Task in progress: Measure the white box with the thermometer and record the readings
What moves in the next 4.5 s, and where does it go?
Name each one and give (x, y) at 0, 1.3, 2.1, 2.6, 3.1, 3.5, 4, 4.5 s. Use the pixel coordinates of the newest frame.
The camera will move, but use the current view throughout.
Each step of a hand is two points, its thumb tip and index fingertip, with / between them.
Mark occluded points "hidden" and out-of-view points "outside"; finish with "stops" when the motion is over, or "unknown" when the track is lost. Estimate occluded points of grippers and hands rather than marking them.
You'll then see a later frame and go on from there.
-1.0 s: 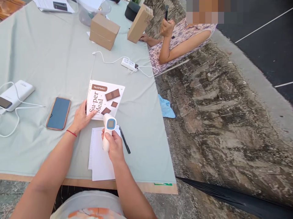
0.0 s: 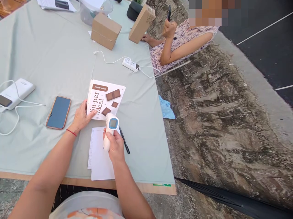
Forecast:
white and blue infrared thermometer: (110, 129) (108, 130) (108, 130) (107, 131) (107, 131) (109, 130) (132, 128) (138, 132)
left hand: (97, 110)/(92, 101) (97, 111)/(92, 100) (97, 111)/(92, 100) (97, 111)/(92, 100) (97, 111)/(92, 100) (97, 111)/(91, 100) (97, 112)/(87, 97) (95, 112)/(88, 100)
right hand: (106, 132)/(104, 130) (104, 132)/(103, 132) (104, 133)/(102, 133) (103, 133)/(102, 133) (103, 133)/(102, 133) (105, 133)/(103, 133) (127, 131)/(133, 126) (128, 136)/(129, 135)

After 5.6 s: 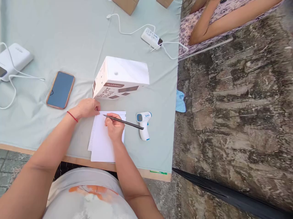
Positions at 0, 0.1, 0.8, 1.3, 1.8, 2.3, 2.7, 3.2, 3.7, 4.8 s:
black pen: (123, 122) (120, 121) (116, 124) stops

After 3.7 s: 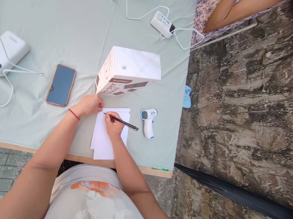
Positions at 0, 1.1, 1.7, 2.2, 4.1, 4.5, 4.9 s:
white and blue infrared thermometer: (148, 122) (148, 122) (148, 122) (148, 122) (123, 110) (126, 113) (130, 115)
black pen: (121, 121) (121, 121) (132, 132) (114, 122) (109, 124) stops
left hand: (97, 109)/(99, 111) (98, 109)/(99, 111) (98, 109)/(99, 111) (97, 106)/(95, 109) (105, 93)/(103, 76) unknown
right hand: (108, 115)/(105, 115) (107, 115)/(105, 116) (126, 119)/(123, 113) (124, 124)/(123, 119) (121, 110)/(116, 114) (120, 114)/(118, 116) (123, 117)/(120, 115)

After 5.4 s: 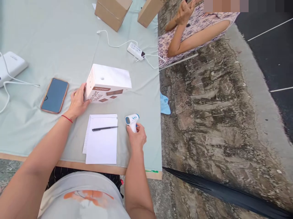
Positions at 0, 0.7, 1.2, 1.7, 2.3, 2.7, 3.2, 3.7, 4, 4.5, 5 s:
black pen: (105, 128) (132, 129) (111, 128) (109, 128) (109, 128) (109, 128) (109, 128) (109, 128) (109, 128) (109, 128) (119, 135)
left hand: (92, 100)/(88, 84) (91, 116)/(93, 116) stops
right hand: (128, 126)/(135, 124) (114, 129)/(115, 129) (98, 122)/(98, 122) (96, 122)/(95, 123) (97, 122)/(96, 123) (97, 123)/(96, 123) (98, 123)/(97, 124) (97, 123)/(97, 124) (98, 123)/(97, 124) (98, 123)/(98, 124) (114, 123)/(111, 120)

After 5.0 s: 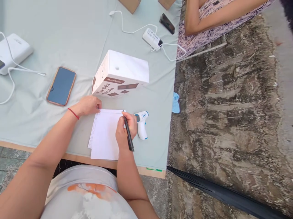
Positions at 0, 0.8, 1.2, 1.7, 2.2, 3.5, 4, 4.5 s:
white Super Meal box: (120, 74) (119, 74) (121, 79) (119, 78) hidden (120, 80) (122, 80) (119, 75)
white and blue infrared thermometer: (141, 123) (140, 119) (137, 113) (118, 109) (119, 109) (125, 115) (141, 120) (142, 124)
black pen: (128, 132) (108, 124) (108, 124) (108, 124) (108, 124) (108, 124) (108, 124) (119, 122)
left hand: (96, 110)/(97, 112) (102, 95)/(95, 71) (102, 90)/(98, 79) (105, 93)/(102, 84) unknown
right hand: (122, 118)/(119, 115) (134, 124)/(143, 119) (134, 116)/(128, 114) (115, 112)/(111, 113) (115, 112)/(111, 113) (118, 118)/(117, 116) (135, 123)/(141, 121) (124, 125)/(122, 118)

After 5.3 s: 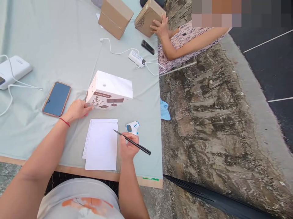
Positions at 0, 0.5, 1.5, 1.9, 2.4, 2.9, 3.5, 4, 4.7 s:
black pen: (132, 142) (117, 134) (107, 132) stops
left hand: (93, 109)/(85, 115) (93, 121)/(93, 120) stops
right hand: (122, 136)/(123, 136) (105, 129)/(105, 129) (97, 128)/(97, 130) stops

